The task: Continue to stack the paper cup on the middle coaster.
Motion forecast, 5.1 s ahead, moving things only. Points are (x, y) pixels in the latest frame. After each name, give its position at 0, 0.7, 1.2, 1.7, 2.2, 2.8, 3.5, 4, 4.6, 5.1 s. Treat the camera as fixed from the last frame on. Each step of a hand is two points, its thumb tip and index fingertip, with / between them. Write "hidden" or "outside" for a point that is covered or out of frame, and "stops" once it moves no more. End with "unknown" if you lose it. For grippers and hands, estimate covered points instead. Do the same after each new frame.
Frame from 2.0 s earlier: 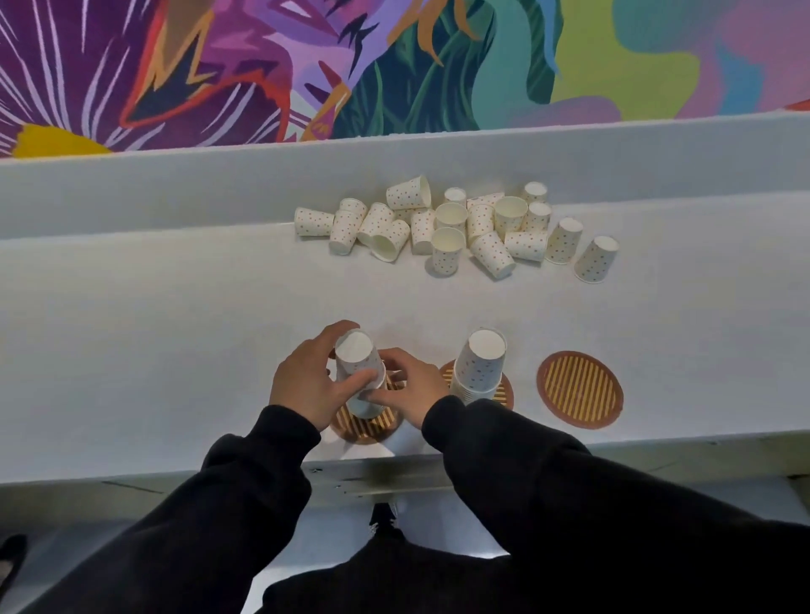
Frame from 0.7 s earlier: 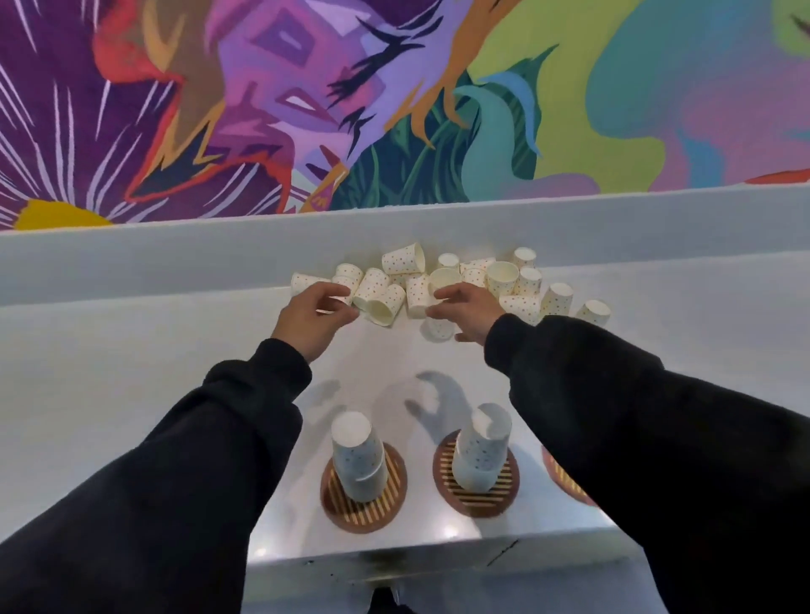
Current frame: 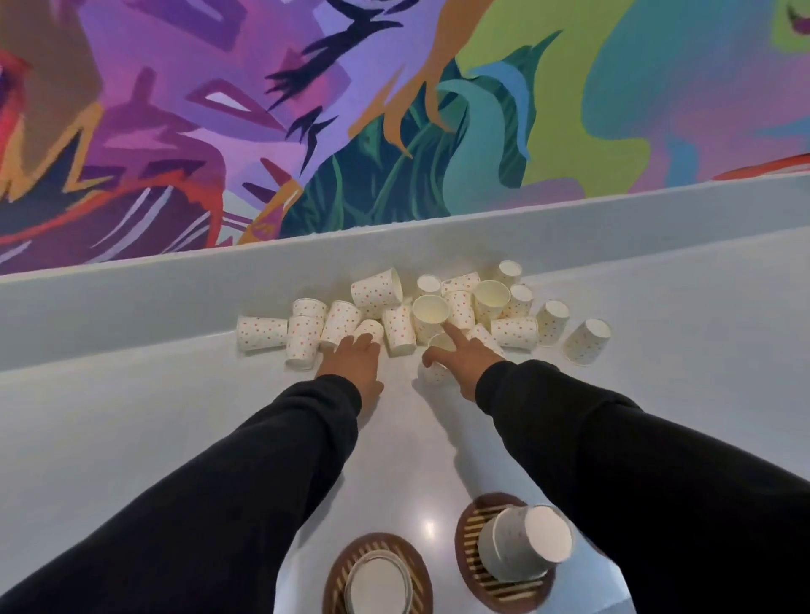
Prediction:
dotted paper cup: (368, 335) (412, 361) (556, 448) (547, 545) hidden hidden hidden hidden hidden hidden
dotted paper cup: (438, 358) (473, 370) (586, 351) (559, 468) (546, 536) stops
dotted paper cup: (482, 339) (482, 339) (482, 339) (482, 339) (482, 339) (482, 339) (482, 339) (482, 339) (489, 359) (468, 385)
left hand: (379, 382)/(373, 348) (427, 381)/(413, 346) (594, 476)/(533, 406) (581, 562)/(530, 506) (573, 574)/(518, 508) (559, 570)/(511, 510) (500, 470)/(531, 401) (491, 362)/(518, 338) (473, 364)/(491, 337) (469, 380)/(469, 363)
right hand: (471, 379)/(432, 363) (477, 399)/(496, 369) (598, 386)/(560, 365) (572, 519)/(539, 447) (553, 579)/(533, 507) (546, 579)/(518, 502) (585, 463)/(564, 424) (556, 372)/(548, 341) (504, 360)/(503, 327) (524, 359)/(516, 330)

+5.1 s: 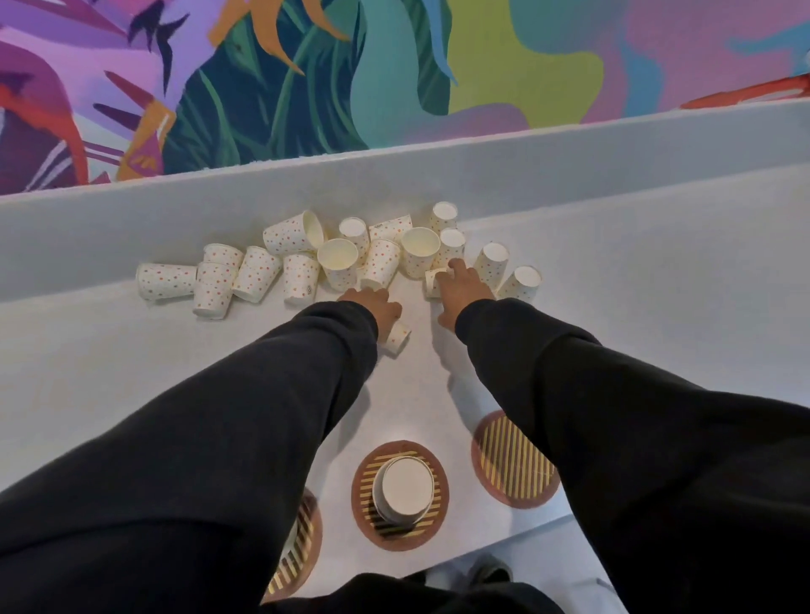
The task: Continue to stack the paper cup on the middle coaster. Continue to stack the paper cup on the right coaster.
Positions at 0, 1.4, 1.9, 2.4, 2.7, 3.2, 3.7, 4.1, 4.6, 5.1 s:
dotted paper cup: (394, 335) (545, 424) (518, 453) hidden hidden hidden hidden hidden hidden hidden
dotted paper cup: (438, 282) (567, 374) (561, 408) (528, 453) (519, 451) (517, 449) hidden hidden hidden hidden
dotted paper cup: (520, 285) (520, 285) (520, 285) (520, 285) (520, 285) (514, 293) (554, 427) (524, 451) stops
left hand: (386, 331)/(390, 313) (576, 443)/(536, 400) (551, 477)/(514, 427) (549, 479)/(524, 432) (537, 477)/(503, 427) (541, 481)/(503, 422) (565, 478)/(502, 408) (544, 474)/(515, 427) (500, 454)/(490, 398) (502, 246)/(494, 206)
right hand: (447, 309)/(442, 278) (574, 374)/(569, 351) (570, 414)/(569, 379) (534, 472)/(520, 423) (546, 423)/(533, 379) (511, 297)/(519, 271) (575, 443)/(563, 394) (542, 476)/(526, 425) (563, 388)/(561, 350) (518, 263)/(526, 230)

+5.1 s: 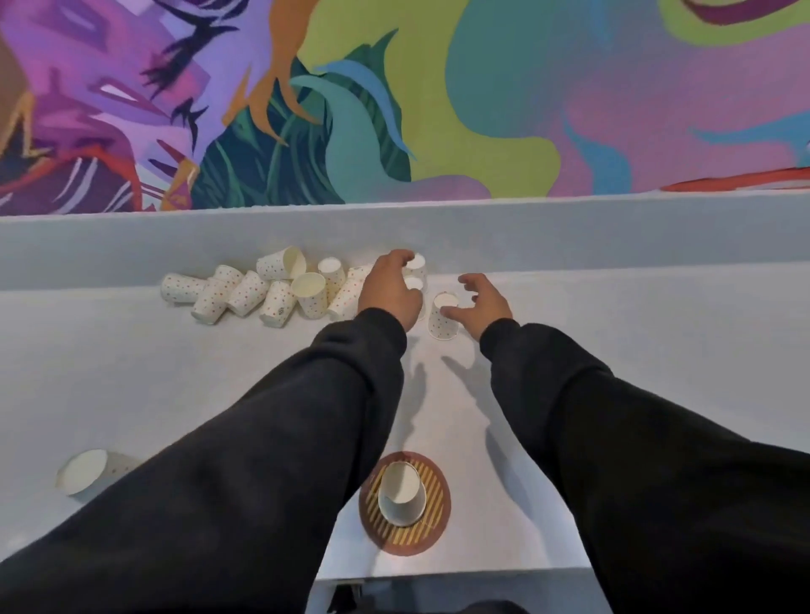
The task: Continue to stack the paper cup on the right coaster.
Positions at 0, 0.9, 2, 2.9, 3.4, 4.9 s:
dotted paper cup: (413, 289) (417, 339) (399, 468) hidden hidden hidden
dotted paper cup: (444, 315) (461, 347) (472, 418) (405, 480) stops
left hand: (410, 289)/(410, 254) (414, 329)/(415, 311) (414, 489)/(394, 437) (415, 510)/(395, 465) (408, 517)/(385, 447) (353, 323)/(351, 299)
right hand: (442, 310)/(460, 283) (460, 347)/(460, 337) (472, 424)/(492, 386) (399, 502)/(405, 451) (403, 515)/(412, 448) (395, 309)/(390, 312)

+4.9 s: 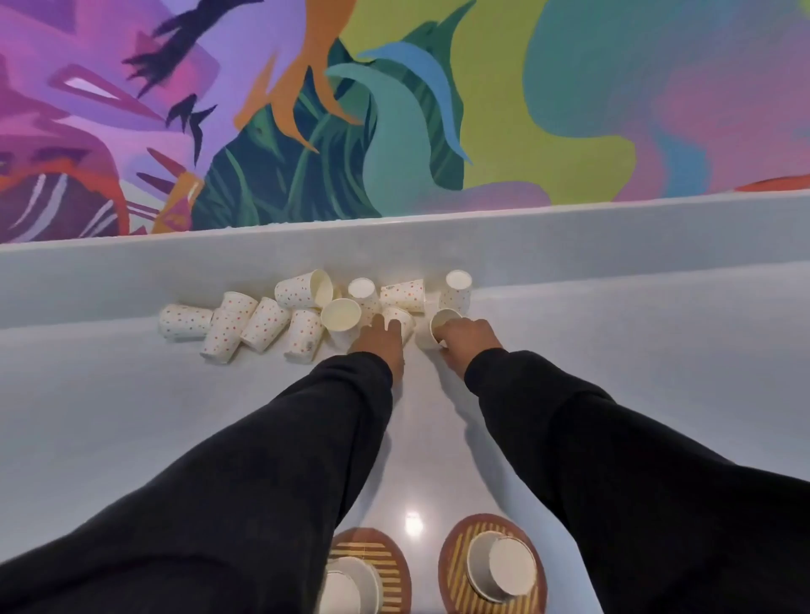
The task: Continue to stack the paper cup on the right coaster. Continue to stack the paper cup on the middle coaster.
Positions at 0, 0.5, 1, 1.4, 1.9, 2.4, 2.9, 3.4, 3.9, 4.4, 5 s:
dotted paper cup: (396, 325) (413, 336) (431, 340) (467, 367) (517, 456) (506, 558) (493, 559) stops
dotted paper cup: (437, 330) (467, 334) (466, 331) (494, 361) hidden hidden hidden hidden hidden hidden hidden
left hand: (397, 357)/(390, 327) (401, 348)/(393, 329) (412, 357)/(415, 329) (445, 374)/(451, 351) (542, 504)/(526, 436) (533, 597)/(500, 524) (517, 611)/(481, 539) (514, 613)/(483, 547) (466, 594)/(465, 508) (421, 364)/(435, 331) (328, 330)/(334, 302)
right hand: (449, 342)/(442, 343) (484, 333)/(486, 342) (482, 332)/(477, 334) (494, 358)/(493, 355) (532, 451)/(516, 457) (529, 552)/(511, 532) (522, 604)/(504, 536) (516, 605)/(502, 538) (531, 596)/(507, 523) (529, 408)/(520, 384) (419, 336)/(415, 309)

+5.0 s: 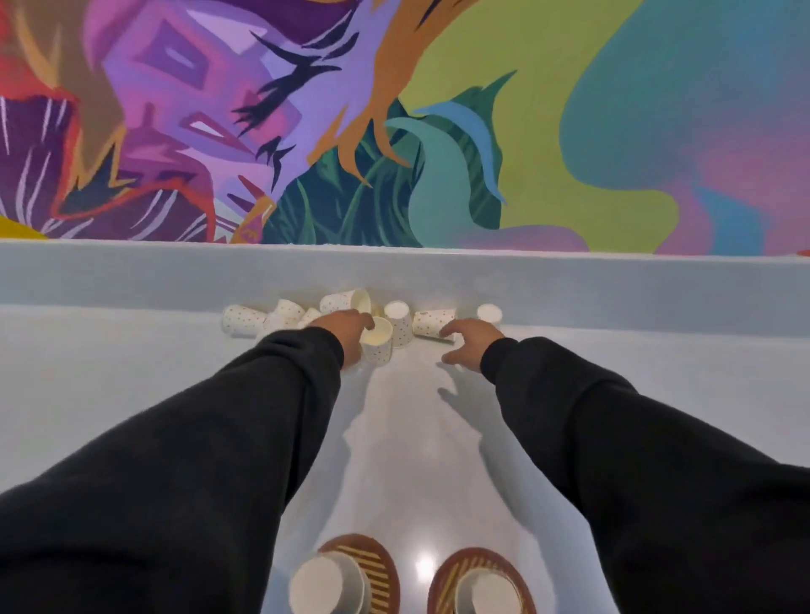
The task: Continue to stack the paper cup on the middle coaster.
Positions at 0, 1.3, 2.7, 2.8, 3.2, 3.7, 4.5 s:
dotted paper cup: (376, 341) (382, 336) (395, 367) (397, 368) (392, 365) (371, 380) (418, 364)
dotted paper cup: (434, 324) (392, 310) (406, 340) (409, 340) (400, 337) hidden hidden
dotted paper cup: (397, 322) hidden (407, 316) (410, 317) (410, 325) (378, 350) hidden
dotted paper cup: (489, 318) (489, 318) (489, 318) (489, 318) (489, 318) (481, 335) (435, 290)
left hand: (358, 341)/(368, 318) (396, 350)/(382, 309) (409, 358)/(404, 342) (411, 361)/(410, 344) (407, 357)/(397, 328) (380, 371)/(372, 341) (429, 358)/(415, 329)
right hand: (442, 359)/(442, 335) (404, 318)/(388, 318) (410, 327)/(422, 319) (414, 328)/(419, 324) (430, 341)/(430, 326) (482, 348)/(468, 328) (431, 298)/(434, 301)

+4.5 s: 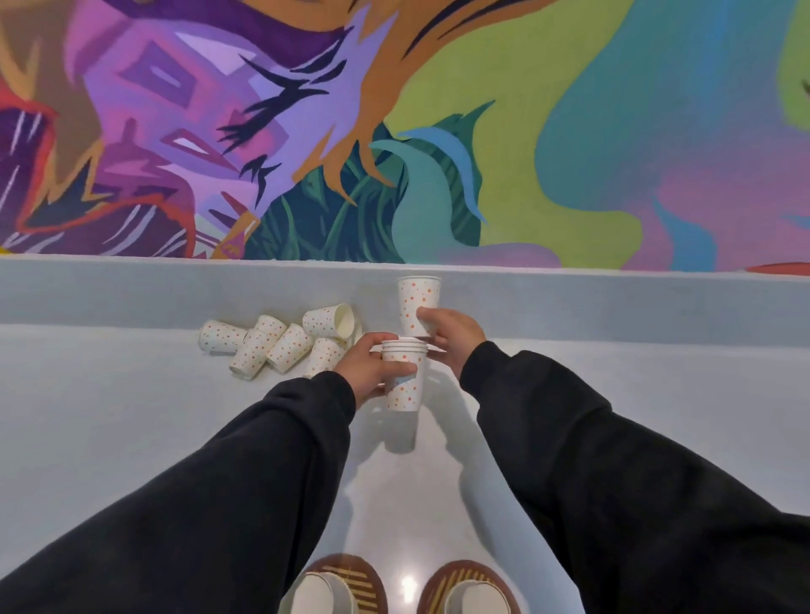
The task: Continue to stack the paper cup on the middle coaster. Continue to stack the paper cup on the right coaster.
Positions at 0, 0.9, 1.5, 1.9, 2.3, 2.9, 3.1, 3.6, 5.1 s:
dotted paper cup: (404, 379) (443, 425) (498, 569) outside outside outside outside outside hidden
dotted paper cup: (419, 305) (472, 382) hidden hidden hidden hidden hidden hidden hidden
dotted paper cup: (289, 348) (289, 348) (289, 348) (289, 348) (289, 348) (289, 348) (289, 348) (289, 348) (268, 329)
left hand: (415, 372)/(400, 343) (468, 408)/(453, 379) outside/(502, 532) outside/(500, 580) outside/(493, 578) outside/(485, 568) (423, 566)/(456, 499) (267, 405)/(271, 386) (224, 359)/(220, 348)
right hand: (416, 313)/(419, 316) (465, 394)/(460, 395) (519, 554)/(501, 540) outside/(484, 570) outside/(476, 588) outside/(481, 553) (521, 556)/(493, 484) (388, 425)/(372, 383) (268, 336)/(267, 320)

